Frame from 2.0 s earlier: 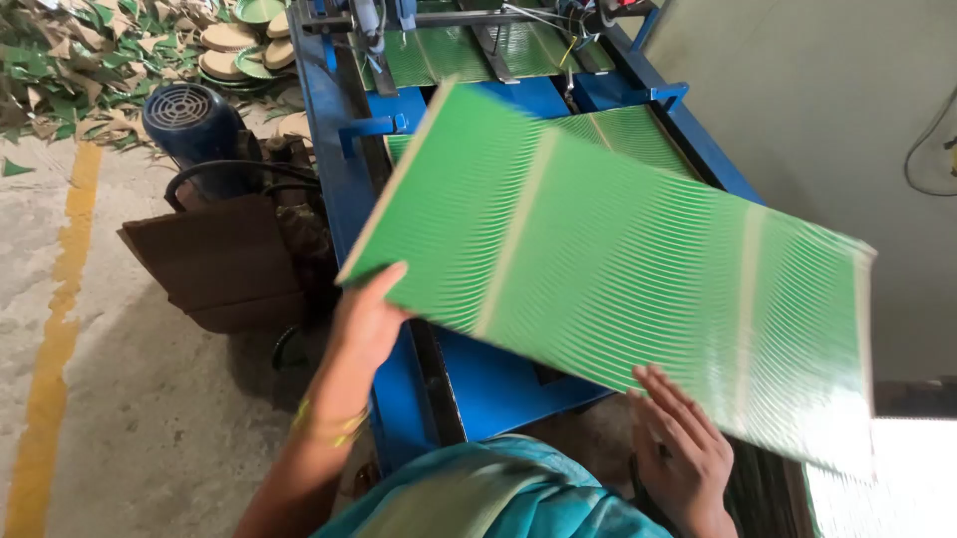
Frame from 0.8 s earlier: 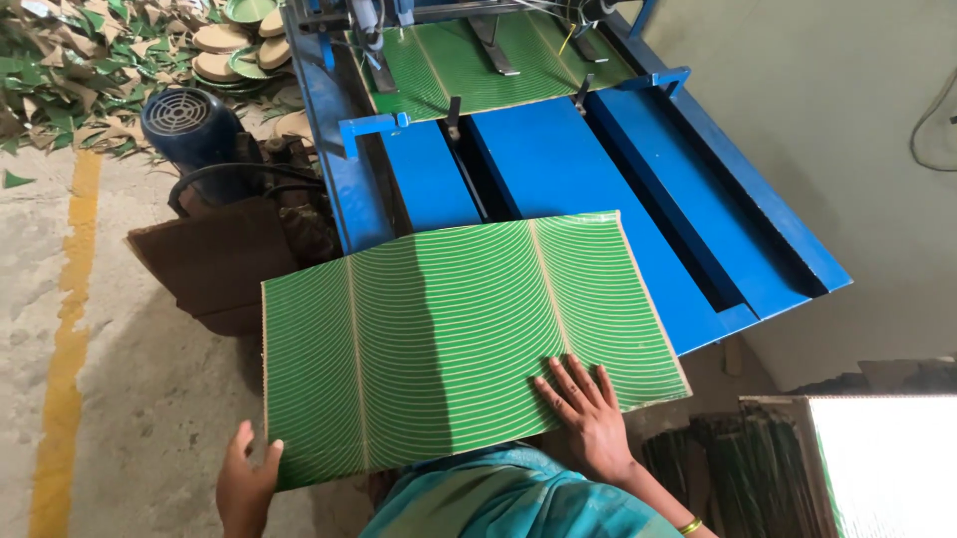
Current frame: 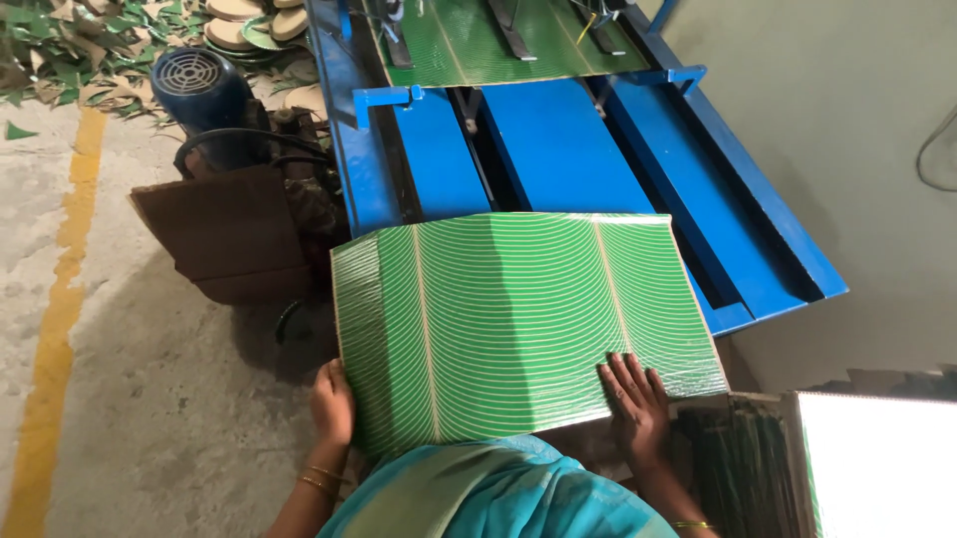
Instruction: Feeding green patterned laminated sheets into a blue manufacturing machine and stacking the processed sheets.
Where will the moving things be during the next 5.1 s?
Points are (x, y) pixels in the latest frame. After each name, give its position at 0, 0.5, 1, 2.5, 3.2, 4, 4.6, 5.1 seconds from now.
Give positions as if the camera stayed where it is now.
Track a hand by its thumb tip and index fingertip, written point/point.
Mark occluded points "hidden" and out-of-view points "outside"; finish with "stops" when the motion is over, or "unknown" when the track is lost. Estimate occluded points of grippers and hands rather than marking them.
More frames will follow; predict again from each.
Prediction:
green leaf-patterned laminated sheet: (516, 326) (576, 256) (594, 179) (531, 77) stops
green leaf-patterned laminated sheet: (882, 471) (882, 471) (882, 471) (882, 471) outside (554, 253) (585, 218) (647, 305)
left hand: (336, 360)/(342, 365) (368, 320)/(382, 313) (441, 400)/(423, 348) (433, 384)/(416, 360) (505, 409)/(492, 358) (334, 369)/(349, 344) (390, 354)/(394, 333) (370, 353)/(378, 319)
right hand: (619, 385)/(602, 363) (620, 357)/(608, 336) (649, 196)/(627, 186) (761, 423)/(819, 410) (853, 399)/(844, 378) (741, 360)/(816, 321) (732, 364)/(819, 338) (678, 361)/(656, 330)

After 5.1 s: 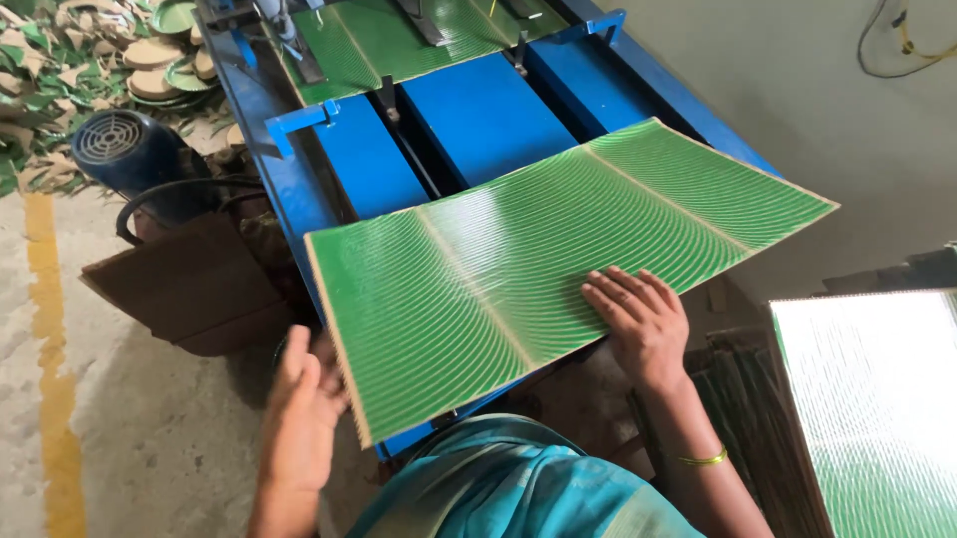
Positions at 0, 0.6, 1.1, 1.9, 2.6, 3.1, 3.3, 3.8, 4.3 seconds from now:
green leaf-patterned laminated sheet: (546, 262) (608, 174) (524, 182) (479, 213) (329, 161) stops
left hand: (308, 362)/(317, 328) (190, 408)/(127, 284) (173, 260)/(128, 221) (80, 486)/outside (402, 390)/(363, 342) (394, 411)/(363, 353) (386, 412)/(359, 356) (349, 386)/(320, 338) (359, 374)/(334, 330)
right hand: (612, 311)/(584, 285) (731, 243)/(737, 226) (658, 196)/(625, 174) (565, 268)/(528, 245) (774, 353)/(865, 317) unknown

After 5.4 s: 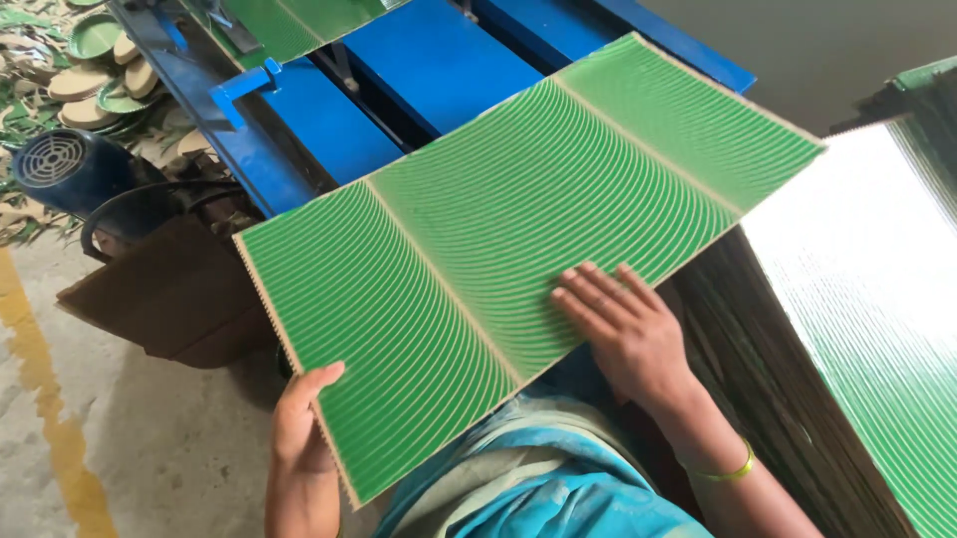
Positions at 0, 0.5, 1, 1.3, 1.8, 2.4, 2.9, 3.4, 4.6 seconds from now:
green leaf-patterned laminated sheet: (516, 254) (466, 215) (457, 98) (433, 97) outside stops
green leaf-patterned laminated sheet: (875, 329) (875, 329) (875, 329) (875, 329) (875, 329) (901, 425) (802, 288) (827, 159) (529, 251)
left hand: (332, 370)/(354, 341) (302, 332)/(323, 307) (401, 320)/(352, 285) (395, 327)/(341, 298) (409, 319)/(365, 274) (577, 351)/(575, 305) (518, 413)/(513, 370) (468, 429)/(474, 414) (362, 397)/(369, 366)
right hand: (584, 321)/(553, 290) (570, 230)/(541, 203) (522, 125)/(485, 109) (514, 155)/(471, 137) (551, 287)/(530, 261) (783, 378)/(791, 358) outside/(936, 410) outside (608, 300)/(585, 282)

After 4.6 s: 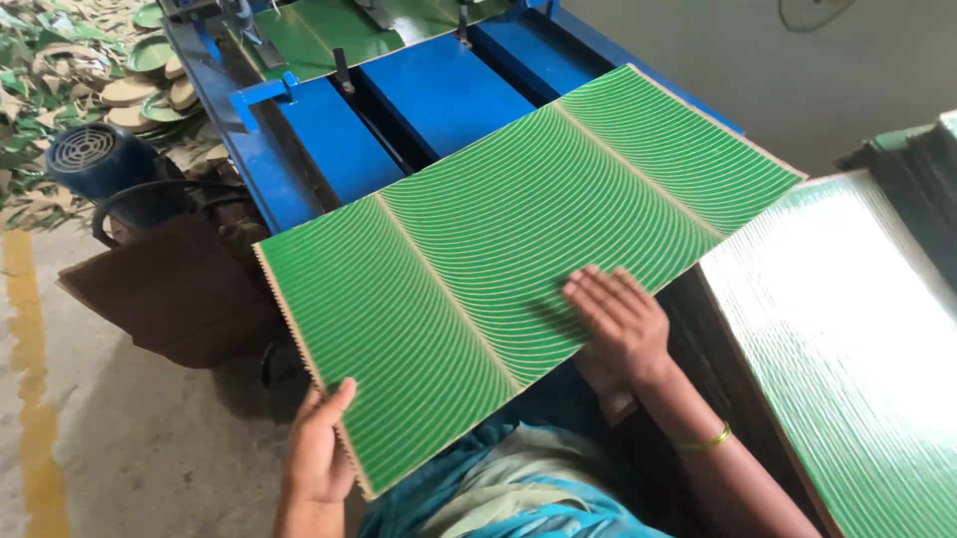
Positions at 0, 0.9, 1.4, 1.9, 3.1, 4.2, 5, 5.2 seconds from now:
green leaf-patterned laminated sheet: (516, 254) (517, 161) (452, 93) (470, 109) (310, 12) stops
green leaf-patterned laminated sheet: (852, 351) (852, 351) (852, 351) (852, 351) (864, 446) (588, 272) (579, 251) (582, 250)
left hand: (346, 384)/(357, 356) (292, 319)/(302, 302) (330, 318)/(333, 310) (334, 313)/(338, 306) (340, 305)/(348, 298) (351, 309)/(347, 290) (355, 301)/(353, 289) (359, 301)/(358, 296)
right hand: (589, 304)/(567, 286) (558, 201)/(535, 184) (497, 130)/(474, 116) (517, 170)/(491, 148) (700, 312)/(698, 308) (585, 391)/(558, 329) (572, 359)/(564, 330) (591, 343)/(571, 328)

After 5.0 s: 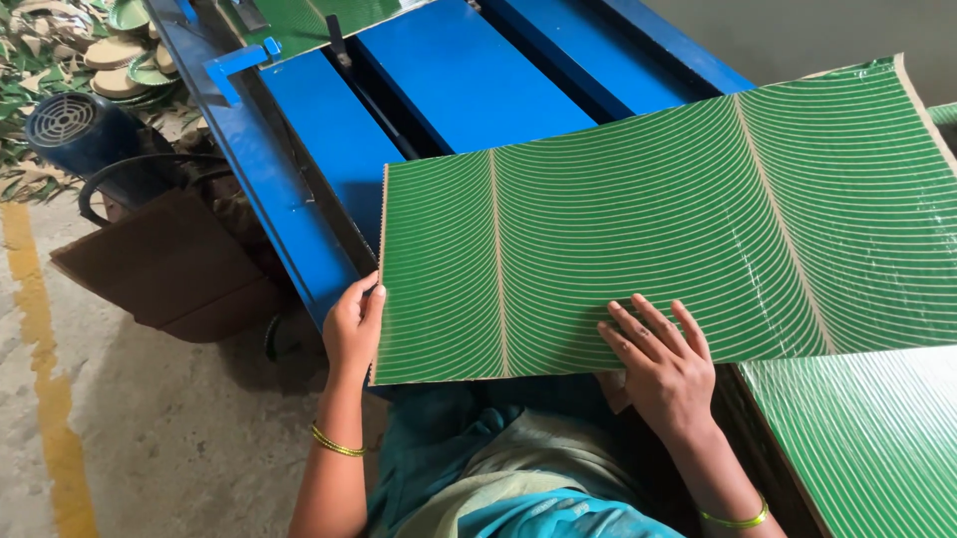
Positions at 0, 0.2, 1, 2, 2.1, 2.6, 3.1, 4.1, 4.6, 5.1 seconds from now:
green leaf-patterned laminated sheet: (636, 247) (638, 246) (581, 211) (462, 88) (463, 89) (489, 134) outside stops
green leaf-patterned laminated sheet: (867, 441) (867, 441) (867, 441) (867, 441) (867, 441) (867, 441) (867, 441) (914, 432) (917, 457) (628, 384)
left hand: (382, 287)/(378, 274) (385, 287)/(384, 281) (394, 290)/(381, 267) (372, 296)/(362, 268) (372, 296)/(362, 268) (364, 291)/(355, 265) (369, 286)/(373, 268) (371, 292)/(380, 279) (374, 294)/(382, 281) (352, 314)/(390, 321)
right hand: (609, 354)/(603, 325) (630, 339)/(611, 322) (659, 259)/(640, 236) (525, 139)/(490, 121) (527, 152)/(492, 134) (553, 203)/(529, 172) (703, 308)/(762, 281) (698, 337)/(707, 327) (787, 327)/(778, 322) (499, 509)/(463, 476)

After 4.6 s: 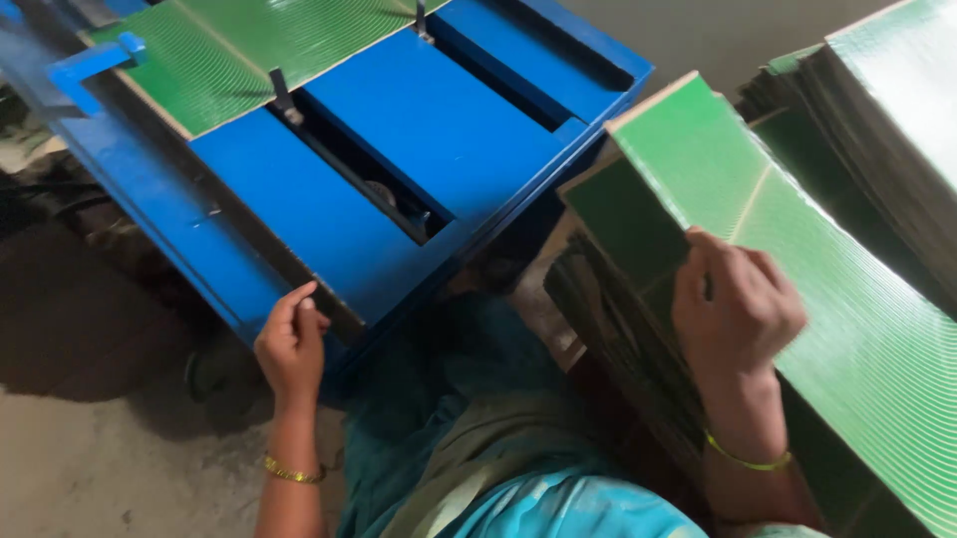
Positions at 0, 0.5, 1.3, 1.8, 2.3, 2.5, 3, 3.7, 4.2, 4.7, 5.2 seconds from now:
green leaf-patterned laminated sheet: (822, 299) (571, 307) (309, 128) (447, 92) (366, 66) (355, 60) (351, 58) (383, 76) stops
left hand: (307, 299)/(313, 285) (285, 322)/(329, 321) (218, 378)/(233, 340) (263, 383)/(273, 335) (274, 299)/(289, 289) (302, 277)/(291, 275) (287, 281)/(270, 269) (284, 273)/(264, 256) (274, 282)/(266, 264) (277, 282)/(283, 271) (273, 283)/(280, 273)
right hand: (701, 245)/(693, 242) (477, 471)/(436, 447) (616, 252)/(629, 210) (572, 211)/(550, 188) (511, 143)/(474, 124) (461, 117)/(425, 100) (457, 144)/(426, 116) (488, 223)/(469, 201) (657, 235)/(673, 218) (647, 240)/(669, 251) (621, 219)/(643, 222)

